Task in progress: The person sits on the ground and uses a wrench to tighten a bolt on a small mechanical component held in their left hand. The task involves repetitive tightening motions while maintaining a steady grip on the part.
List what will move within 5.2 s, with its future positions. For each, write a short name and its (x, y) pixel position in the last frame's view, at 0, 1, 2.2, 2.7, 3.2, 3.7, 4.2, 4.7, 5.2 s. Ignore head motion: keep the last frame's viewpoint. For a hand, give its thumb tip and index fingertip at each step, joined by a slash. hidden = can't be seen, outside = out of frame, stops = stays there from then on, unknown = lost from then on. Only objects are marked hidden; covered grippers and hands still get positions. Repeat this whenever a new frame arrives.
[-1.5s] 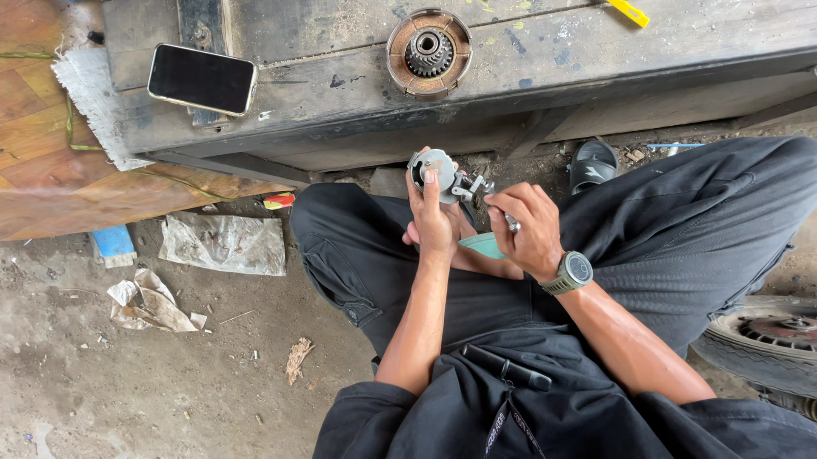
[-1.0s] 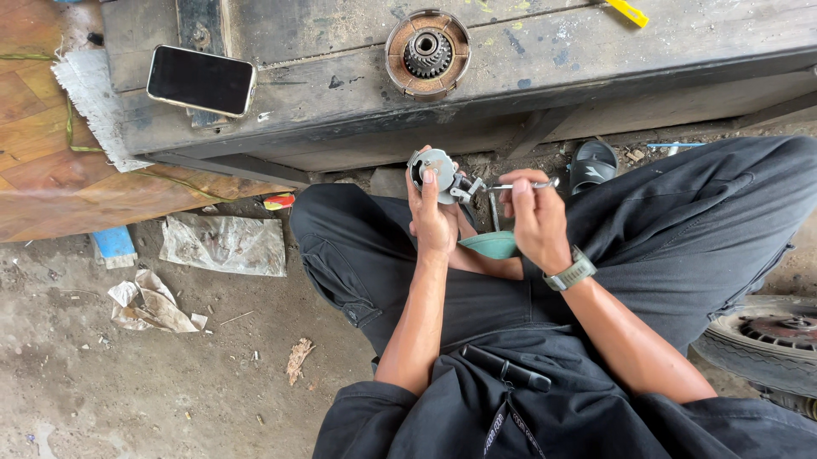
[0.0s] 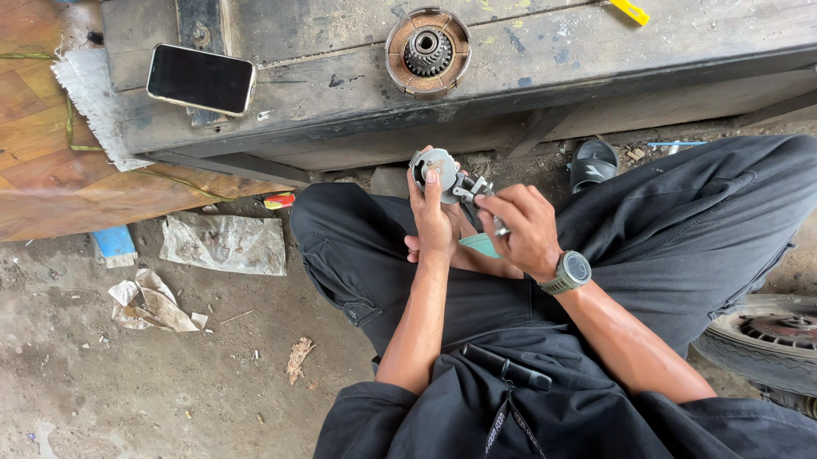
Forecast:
small silver wrench: (493, 214) (505, 209) (504, 209) (511, 201) (527, 176) (506, 207) (485, 218) (518, 194) (524, 187)
right hand: (482, 210)/(477, 200) (495, 203)/(487, 194) (493, 203)/(486, 196) (504, 190)/(488, 186) (533, 168)/(510, 172) (495, 203)/(487, 194) (475, 214)/(469, 206) (515, 187)/(493, 188) (523, 179)/(497, 189)

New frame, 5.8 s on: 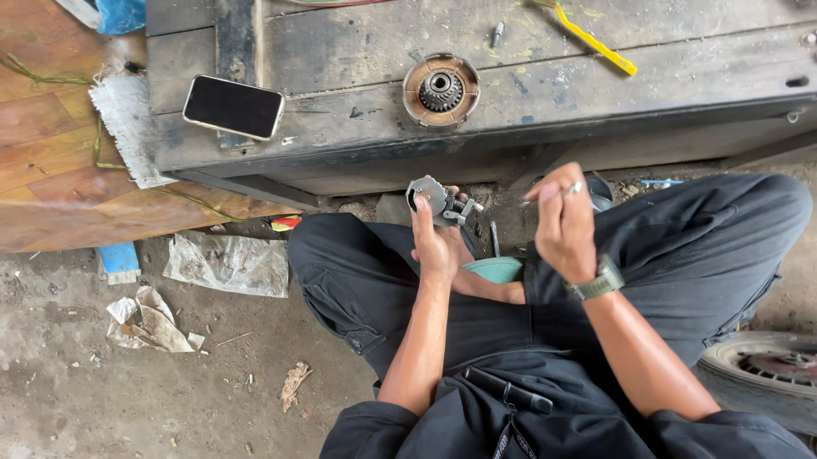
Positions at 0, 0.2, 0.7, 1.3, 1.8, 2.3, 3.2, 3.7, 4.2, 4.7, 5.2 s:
small silver wrench: (551, 194) (544, 85) (510, 26) (555, 39) (556, 194) (536, 218) (526, 228) (524, 229) (521, 226) stops
small metal bolt: (497, 34) (497, 34) hidden hidden hidden (500, 208) (492, 218) stops
left hand: (417, 201)/(427, 179) (417, 198)/(422, 176) (430, 201)/(431, 188) (431, 203)/(436, 191) (444, 206)/(436, 188) (446, 204)/(437, 187) (449, 203)/(440, 186) (451, 204)/(438, 186) stops
right hand: (556, 179)/(530, 191) (548, 82)/(532, 87) (483, 28)/(510, 29) (537, 36)/(545, 42) (530, 194)/(528, 188) (512, 212)/(512, 201) (501, 218)/(496, 211) (502, 218)/(497, 213) (505, 217)/(499, 223) (506, 215)/(504, 234) (501, 226)/(498, 233)

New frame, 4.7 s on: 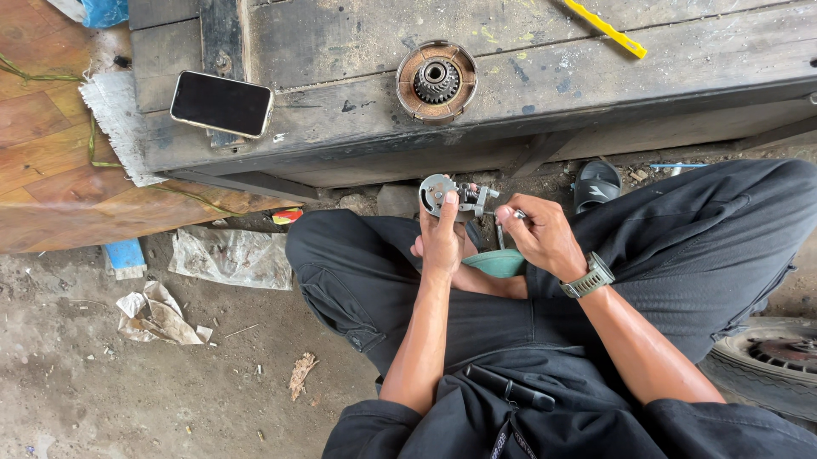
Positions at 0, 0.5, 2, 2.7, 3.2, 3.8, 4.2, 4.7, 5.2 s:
small silver wrench: (520, 214) (514, 218) (543, 207) (523, 217) (522, 220) (510, 224) (514, 224) (527, 197) (542, 201)
small metal bolt: (492, 213) (491, 213) (487, 206) (486, 197) (488, 198) (491, 199) (491, 202) (492, 216) (488, 209)
left hand: (453, 195)/(439, 176) (454, 195)/(441, 177) (441, 200)/(426, 182) (433, 191)/(418, 183) (438, 191)/(421, 182) (444, 191)/(421, 178) (443, 194)/(419, 177) (447, 197)/(430, 171) (438, 196)/(419, 175)
right hand: (505, 206)/(503, 225) (499, 218)/(496, 225) (559, 196)/(526, 195) (519, 215)/(509, 208) (511, 220)/(506, 210) (498, 226)/(494, 216) (500, 226)/(495, 213) (532, 183)/(511, 196) (543, 199)/(529, 198)

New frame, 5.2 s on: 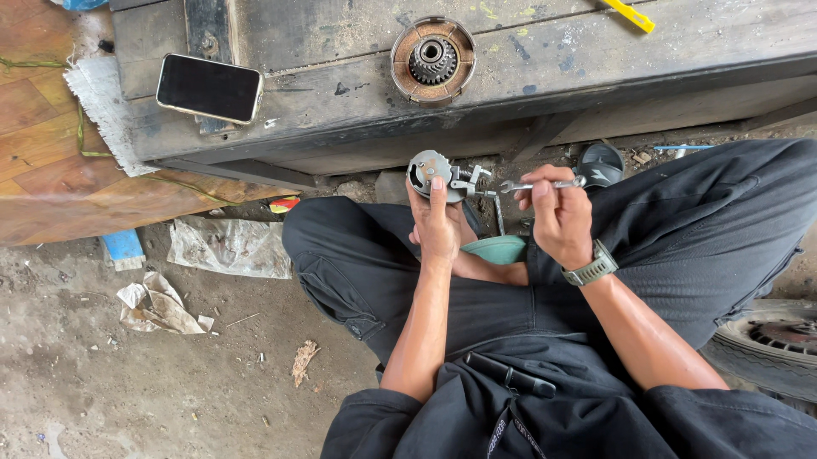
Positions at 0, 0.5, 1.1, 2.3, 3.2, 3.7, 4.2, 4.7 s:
small silver wrench: (543, 185) (507, 219) (524, 192) (515, 208) (534, 197) (511, 213) (536, 176) (514, 214)
right hand: (544, 182)/(529, 182) (495, 218)/(491, 208) (520, 190)/(505, 192) (504, 207)/(496, 201) (527, 194)/(514, 191) (497, 214)/(492, 208) (542, 165)/(520, 177) (500, 214)/(492, 205)

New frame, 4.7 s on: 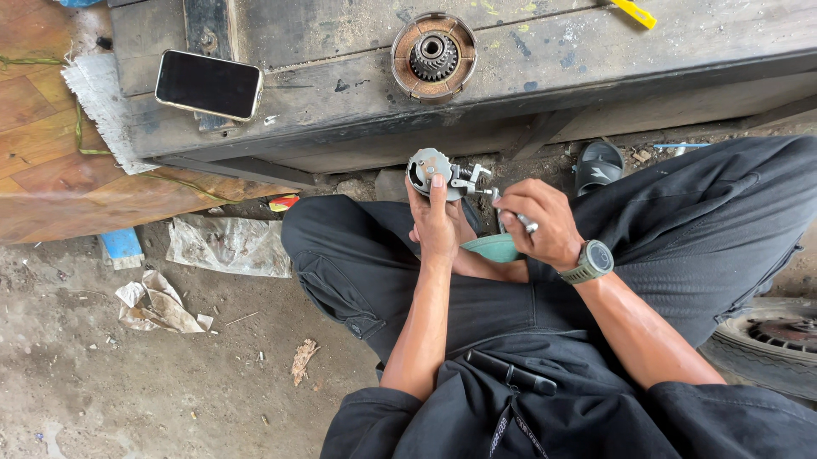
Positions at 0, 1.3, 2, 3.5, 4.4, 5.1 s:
small silver wrench: (514, 212) (510, 214) (542, 179) (515, 209) (542, 179) (524, 193)
right hand: (500, 212)/(493, 203) (497, 214)/(490, 207) (548, 172)/(527, 181) (506, 206)/(497, 202) (548, 172)/(526, 180) (521, 186)/(505, 192)

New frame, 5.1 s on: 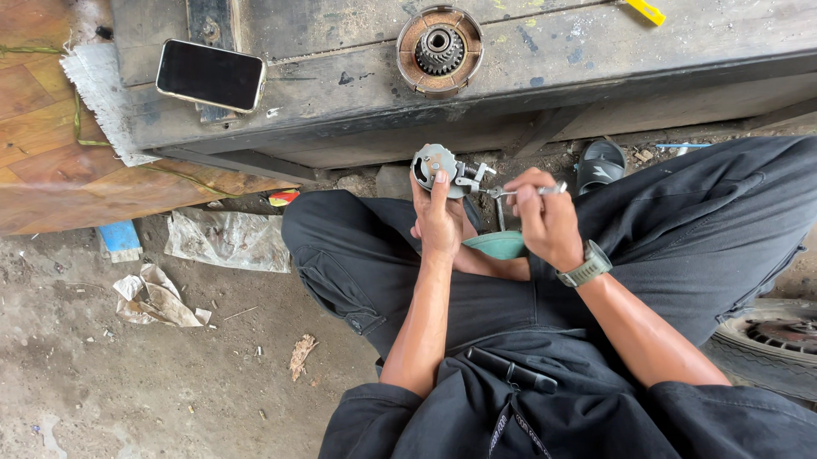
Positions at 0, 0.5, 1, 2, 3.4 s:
small silver wrench: (529, 191) (547, 173) (501, 219) (527, 204) (536, 193)
right hand: (526, 185)/(509, 190) (551, 164)/(526, 175) (491, 221)/(487, 211) (519, 198)/(504, 192) (535, 190)/(519, 187)

